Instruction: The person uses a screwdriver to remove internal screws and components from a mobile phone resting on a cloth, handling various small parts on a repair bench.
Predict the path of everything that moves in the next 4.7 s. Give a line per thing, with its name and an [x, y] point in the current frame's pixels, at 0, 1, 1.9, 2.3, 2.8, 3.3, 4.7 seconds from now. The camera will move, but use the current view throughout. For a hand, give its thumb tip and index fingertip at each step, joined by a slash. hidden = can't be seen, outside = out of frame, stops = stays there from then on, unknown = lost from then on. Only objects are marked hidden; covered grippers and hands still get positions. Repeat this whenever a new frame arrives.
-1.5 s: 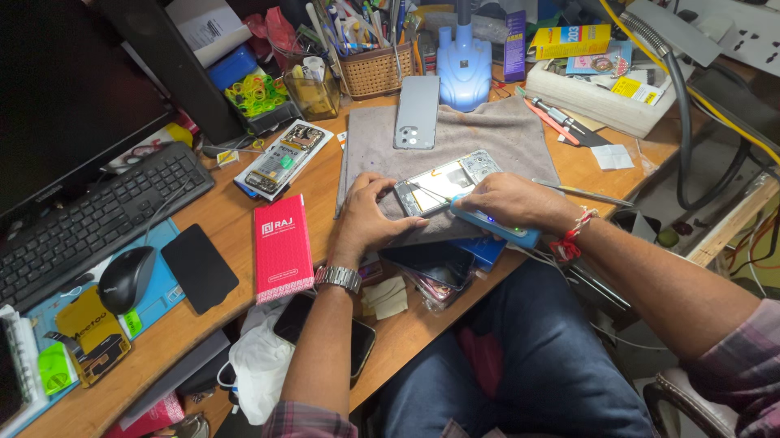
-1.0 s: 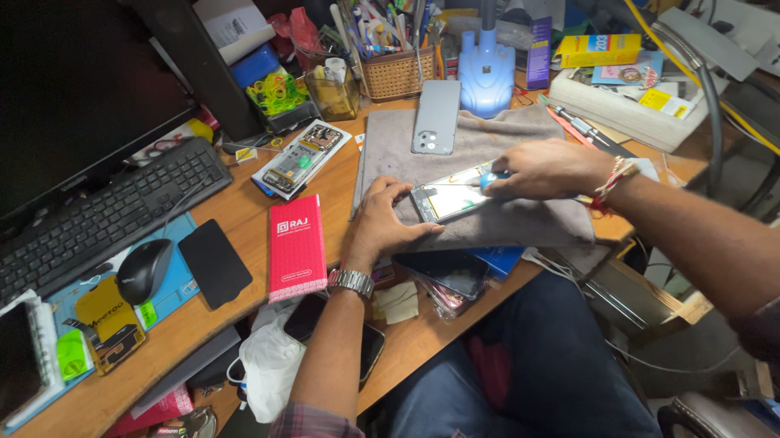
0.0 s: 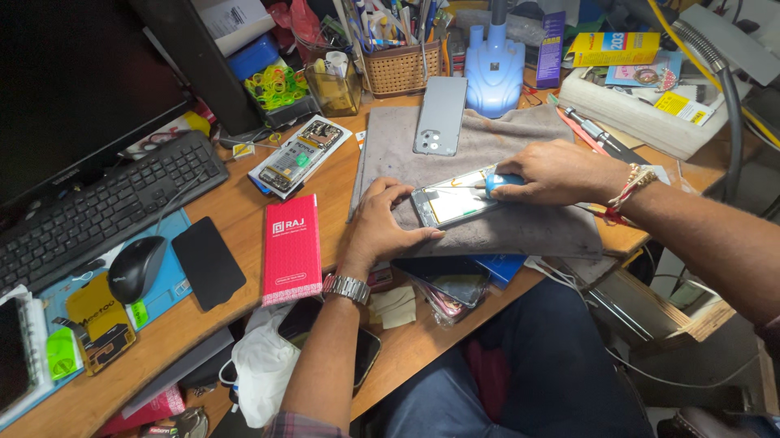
blue electric screwdriver: [500, 184] [495, 180] [495, 181] [492, 180] [489, 179] [486, 179] [487, 211]
left hand: [439, 235]/[412, 192] [439, 235]/[395, 172] [440, 236]/[397, 172] [438, 236]/[394, 174] [436, 235]/[396, 175] [435, 234]/[385, 164] [405, 186]/[404, 190]
right hand: [496, 193]/[503, 170] [492, 193]/[497, 172] [492, 196]/[498, 178] [489, 194]/[493, 172] [485, 193]/[489, 173] [486, 190]/[487, 170] [476, 221]/[502, 212]

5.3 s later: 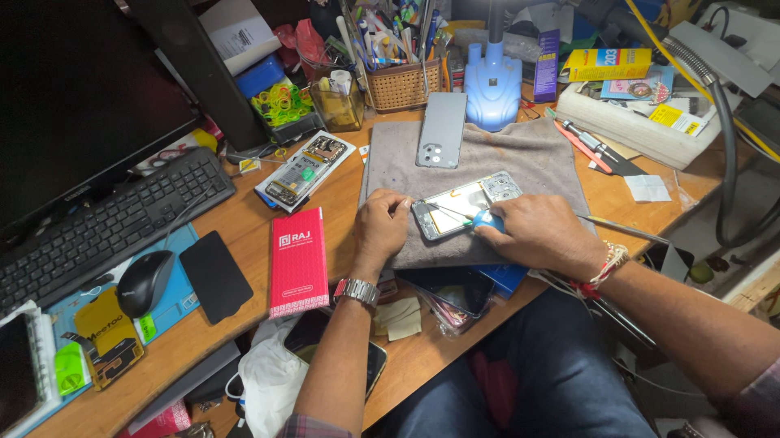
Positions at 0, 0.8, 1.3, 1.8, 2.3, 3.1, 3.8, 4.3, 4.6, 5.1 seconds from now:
blue electric screwdriver: [489, 223] [488, 224] [484, 225] [495, 216] [495, 216] [490, 197] [491, 208] stops
right hand: [477, 232]/[501, 221] [476, 236]/[504, 226] [474, 236]/[498, 227] [487, 229]/[505, 214] [487, 228]/[502, 209] [486, 212]/[506, 200] [485, 224]/[496, 200] [485, 223]/[498, 202] [490, 223]/[502, 203] [484, 226]/[493, 202]

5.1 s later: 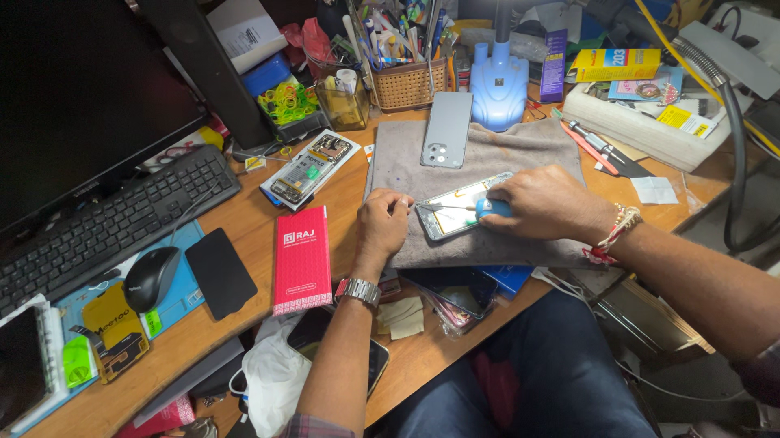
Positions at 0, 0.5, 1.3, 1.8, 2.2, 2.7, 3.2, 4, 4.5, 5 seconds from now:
blue electric screwdriver: [491, 209] [491, 210] [490, 213] [491, 218] [488, 217] [486, 222] [484, 221] [484, 222] [484, 220] [484, 228]
right hand: [486, 225]/[495, 202] [485, 224]/[496, 201] [482, 226]/[499, 209] [482, 228]/[500, 213] [480, 231]/[500, 218] [480, 235]/[502, 223] [477, 231]/[499, 222] [478, 233]/[500, 225] [476, 228]/[498, 221] [473, 238]/[500, 230]

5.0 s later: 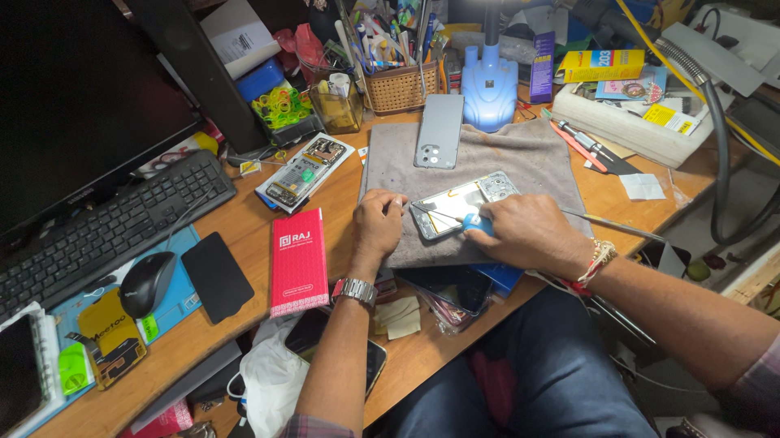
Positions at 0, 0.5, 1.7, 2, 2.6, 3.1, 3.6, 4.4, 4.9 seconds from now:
blue electric screwdriver: [478, 225] [476, 224] [493, 213] [503, 228] [498, 256] [554, 200] [582, 253] [518, 215] [519, 172]
opened phone with exposed white battery: [463, 204] [463, 204] [463, 204] [463, 204] [463, 204] [463, 204] [468, 201] [421, 192] [436, 203]
left hand: [397, 198]/[402, 202] [398, 199]/[404, 201] [417, 185]/[416, 191] [430, 183]/[432, 190] [388, 184]/[401, 193] [355, 199]/[340, 200] [482, 230]/[450, 186] [421, 188]/[408, 189] [451, 214]/[437, 209]
right hand: [467, 235]/[493, 227] [467, 234]/[491, 224] [479, 221]/[489, 208] [486, 237]/[496, 219] [489, 270]/[502, 256] [532, 202]/[534, 201] [565, 245]/[556, 236] [490, 210]/[505, 195] [526, 158]/[506, 168]

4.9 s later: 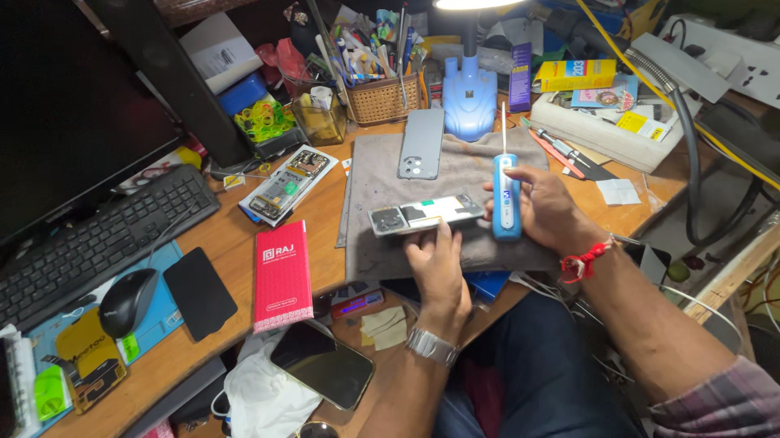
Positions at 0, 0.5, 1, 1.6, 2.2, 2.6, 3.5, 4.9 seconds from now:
blue electric screwdriver: [506, 183] [524, 291] [521, 300] [512, 300] [508, 300] [510, 299] [511, 300] [553, 303]
opened phone with exposed white battery: [425, 214] [444, 218] [449, 212] [449, 214] [448, 214] [448, 213] [448, 213] [451, 233]
left hand: [440, 225]/[427, 220] [477, 238]/[442, 196] [479, 228]/[439, 192] [478, 230]/[439, 195] [478, 231]/[439, 197] [479, 232]/[440, 196] [478, 232]/[439, 196] [479, 239]/[441, 204]
right hand: [512, 169]/[493, 179] [534, 270]/[495, 278] [530, 275]/[495, 283] [520, 273]/[488, 286] [517, 270]/[485, 284] [519, 270]/[487, 284] [520, 270]/[487, 284] [540, 276]/[539, 300]

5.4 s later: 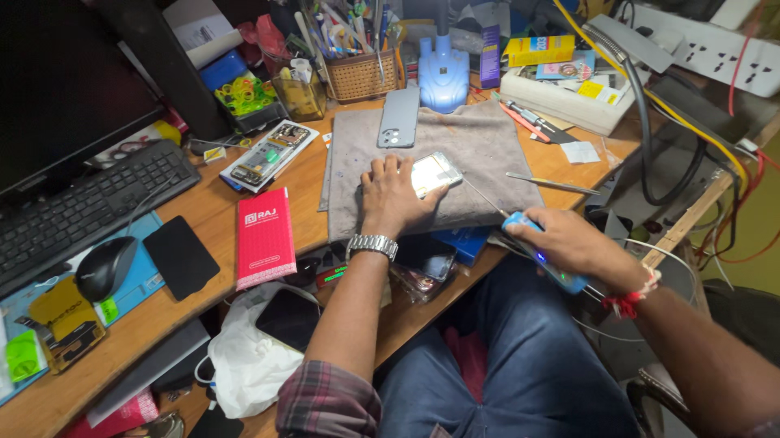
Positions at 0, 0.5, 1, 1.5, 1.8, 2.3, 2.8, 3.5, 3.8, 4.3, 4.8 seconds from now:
blue electric screwdriver: [530, 241] [524, 198] [519, 205] [516, 208] [514, 207] [510, 209] stops
right hand: [508, 225]/[522, 236] [507, 195]/[526, 200] [506, 204]/[526, 210] [503, 209]/[515, 211] [501, 208]/[516, 213] [499, 209]/[512, 215] [498, 208]/[513, 216] [497, 208]/[513, 215] [495, 206]/[512, 215] [494, 206]/[513, 217] [497, 210]/[514, 224]

